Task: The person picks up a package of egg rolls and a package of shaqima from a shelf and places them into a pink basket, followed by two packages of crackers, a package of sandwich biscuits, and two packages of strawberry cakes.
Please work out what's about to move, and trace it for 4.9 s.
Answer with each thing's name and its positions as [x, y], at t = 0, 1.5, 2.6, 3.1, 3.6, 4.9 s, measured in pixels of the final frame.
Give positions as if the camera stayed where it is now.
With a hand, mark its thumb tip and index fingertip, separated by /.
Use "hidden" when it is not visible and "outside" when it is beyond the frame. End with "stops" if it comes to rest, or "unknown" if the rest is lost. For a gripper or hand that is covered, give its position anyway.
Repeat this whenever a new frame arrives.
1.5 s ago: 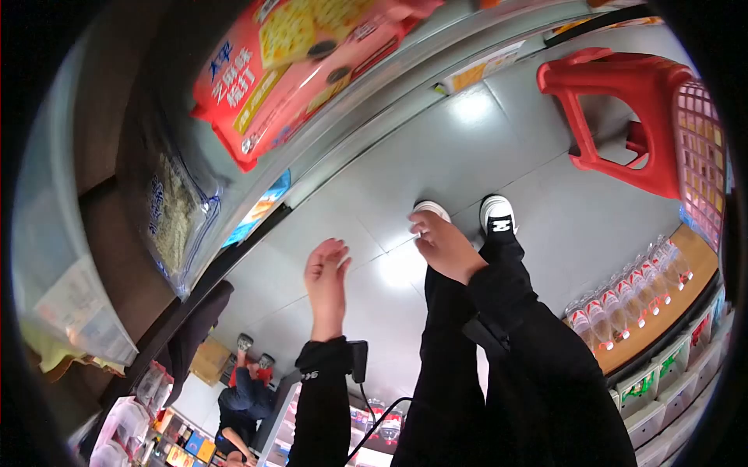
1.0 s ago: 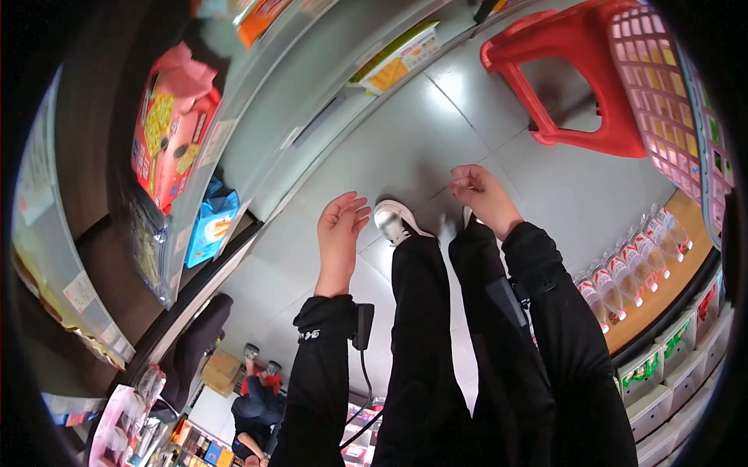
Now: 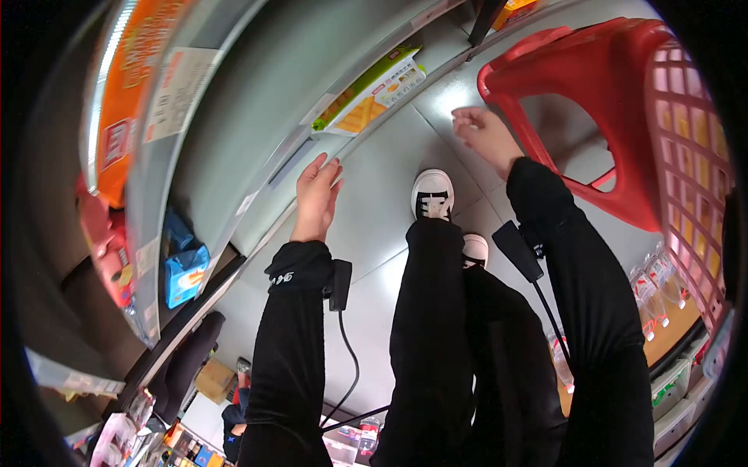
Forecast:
white and yellow scallion egg roll pack: [360, 85] [272, 114] [249, 73] [249, 73] [249, 73] hidden
white and yellow scallion egg roll pack: [380, 98] hidden hidden hidden [338, 110] [257, 102]
left hand: [333, 162]/[327, 156] [210, 165]/[211, 150] [338, 151]/[334, 139] [314, 116]/[309, 109] [316, 113]/[303, 105] [240, 195]/[219, 169]
right hand: [455, 127]/[452, 115] [307, 55]/[307, 32] [418, 95]/[430, 80] [377, 64]/[382, 46] [379, 56]/[382, 43] [347, 68]/[326, 41]

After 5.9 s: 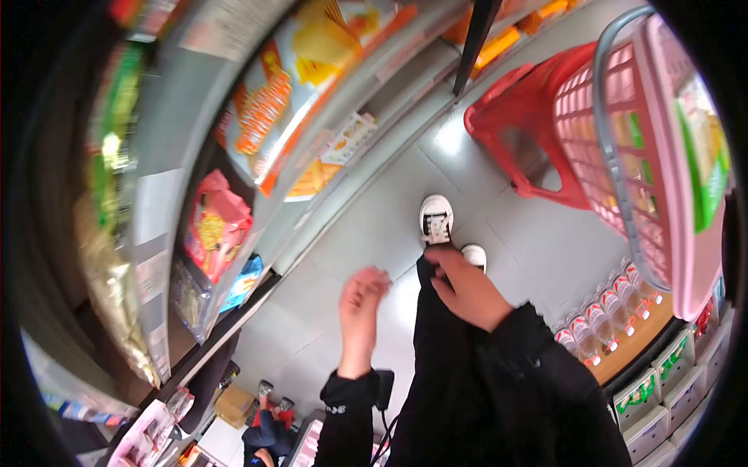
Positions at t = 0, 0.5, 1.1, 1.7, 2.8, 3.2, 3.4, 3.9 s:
green egg roll pack: [701, 152] [701, 152] [701, 152] [701, 152] [697, 132] [702, 136] hidden hidden
left hand: [373, 284]/[373, 270] [371, 413]/[375, 388] outside unknown
right hand: [439, 281]/[433, 255] [530, 419]/[529, 393] outside unknown

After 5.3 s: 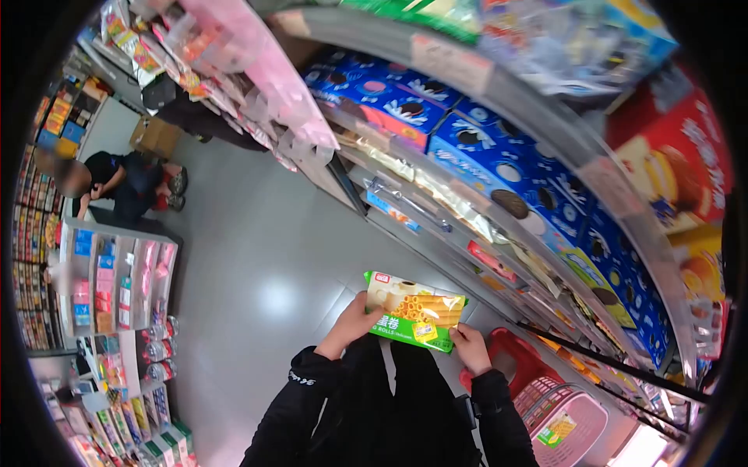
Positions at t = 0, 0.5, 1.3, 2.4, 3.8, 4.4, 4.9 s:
green egg roll pack: [414, 312] [374, 294] [384, 260] [403, 219] [398, 225] stops
left hand: [381, 308]/[372, 298] [352, 292]/[345, 288] [366, 255]/[363, 254] [391, 213]/[392, 203] [385, 324]/[388, 322] [538, 410]/[545, 406] [558, 436]/[558, 418]
right hand: [451, 331]/[451, 333] [407, 305]/[406, 309] [404, 277]/[405, 274] [413, 239]/[416, 231] [414, 343]/[412, 337] [547, 441]/[551, 433] [563, 433]/[566, 432]

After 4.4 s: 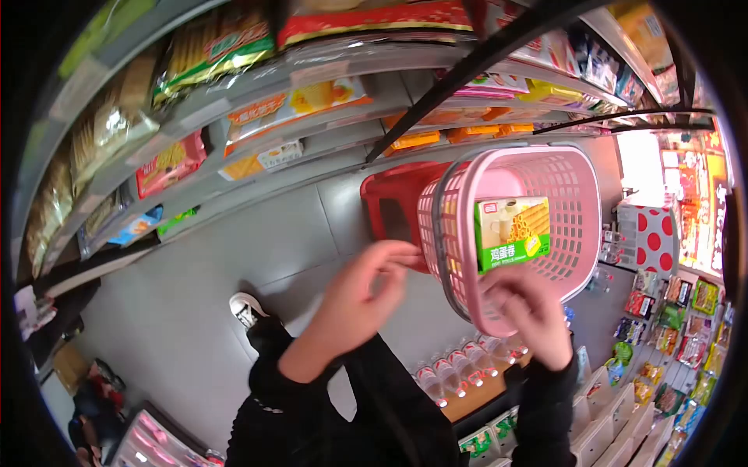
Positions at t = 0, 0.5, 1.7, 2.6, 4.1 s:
green egg roll pack: [513, 232] [512, 228] [554, 245] [161, 331] [171, 227]
left hand: [402, 277]/[412, 253] [526, 253]/[497, 225] [493, 309]/[479, 244] [135, 339]/[140, 334] [145, 235]/[152, 235]
right hand: [501, 297]/[493, 278] [543, 222]/[547, 215] [611, 275]/[607, 261] [179, 324]/[186, 317] [181, 223]/[185, 219]

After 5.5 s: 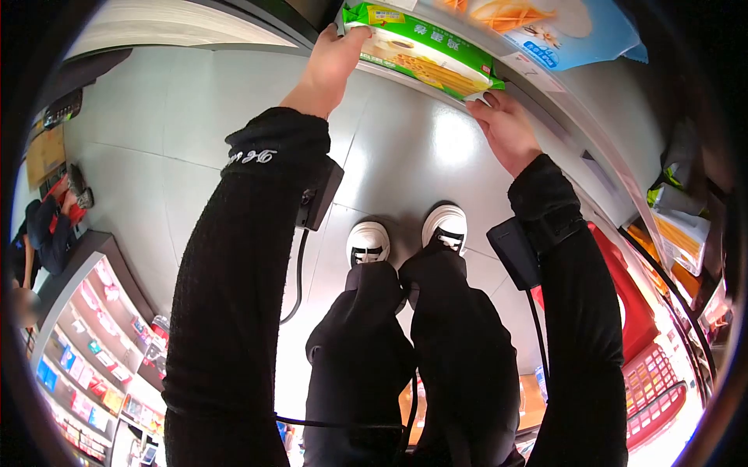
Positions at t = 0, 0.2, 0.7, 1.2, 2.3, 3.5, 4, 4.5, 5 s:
yellow shaqima pack: hidden hidden hidden hidden [654, 421] [640, 395] [647, 415] hidden hidden
left hand: [366, 33]/[362, 28] [352, 62]/[347, 59] [394, 375]/[403, 350] [447, 444]/[464, 426] [650, 448]/[657, 431] [641, 395]/[641, 378] [644, 420]/[650, 399] unknown
right hand: [471, 104]/[473, 86] [480, 135]/[487, 117] [485, 413]/[480, 393] [526, 461]/[527, 450] [644, 403]/[648, 394] [638, 386]/[633, 378] [647, 411]/[645, 403] [651, 463]/[655, 455] outside/[656, 454]

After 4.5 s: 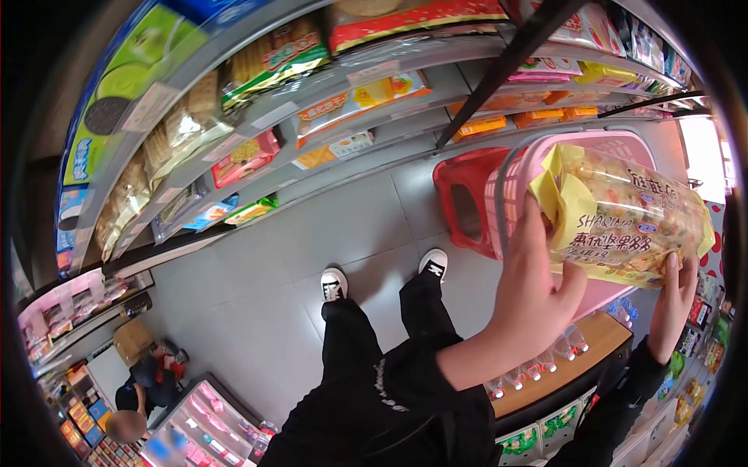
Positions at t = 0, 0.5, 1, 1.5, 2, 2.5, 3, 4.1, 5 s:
yellow shaqima pack: [623, 218] [308, 267] [286, 246] [304, 200] [306, 183] stops
yellow shaqima pack: [544, 217] [544, 217] [544, 217] [544, 217] [544, 217] [544, 217] [544, 217] [544, 217] [563, 224]
left hand: [573, 263]/[534, 195] [261, 308]/[250, 281] [247, 252]/[254, 251] [274, 208]/[277, 207] [279, 196]/[281, 195] [277, 197]/[276, 196] [275, 220]/[279, 219] [273, 275]/[279, 266] [602, 192]/[598, 189]
right hand: [674, 257]/[677, 238] [346, 288]/[369, 252] [309, 235]/[320, 232] [321, 200]/[330, 195] [318, 181]/[328, 172] [322, 186]/[334, 177] [334, 207]/[339, 197] [330, 277]/[329, 265] [606, 198]/[603, 192]

